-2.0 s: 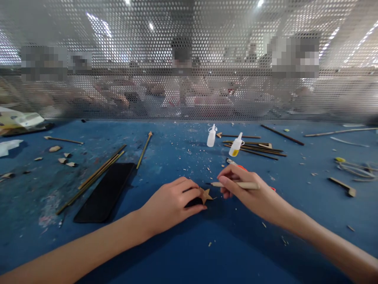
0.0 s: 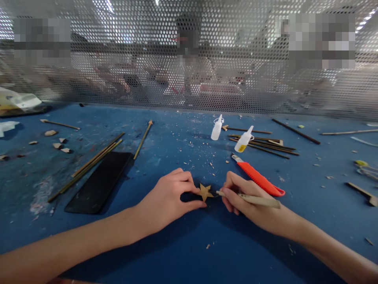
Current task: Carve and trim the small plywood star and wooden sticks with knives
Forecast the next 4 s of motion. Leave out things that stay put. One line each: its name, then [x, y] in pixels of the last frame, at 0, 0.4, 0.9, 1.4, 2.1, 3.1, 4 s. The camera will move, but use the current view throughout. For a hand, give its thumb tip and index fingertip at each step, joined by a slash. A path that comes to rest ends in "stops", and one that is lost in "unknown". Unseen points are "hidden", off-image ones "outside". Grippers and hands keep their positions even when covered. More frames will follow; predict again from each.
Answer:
small plywood star: [205, 192] [204, 192] [203, 191] [202, 191] [202, 192] [202, 193] [196, 179]
wooden-handled carving knife: [248, 199] [247, 198] [246, 197] [232, 174] [244, 208] [245, 184] [224, 194]
left hand: [204, 203]/[203, 196] [200, 194]/[203, 185] [199, 194]/[202, 186] [198, 195]/[202, 186] [197, 194]/[202, 185] [198, 195]/[201, 186] [198, 183]/[194, 170]
right hand: [224, 192]/[231, 201] [224, 192]/[230, 200] [222, 192]/[229, 201] [218, 184]/[224, 188] [216, 195]/[221, 205] [222, 171]/[230, 188] [221, 194]/[213, 181]

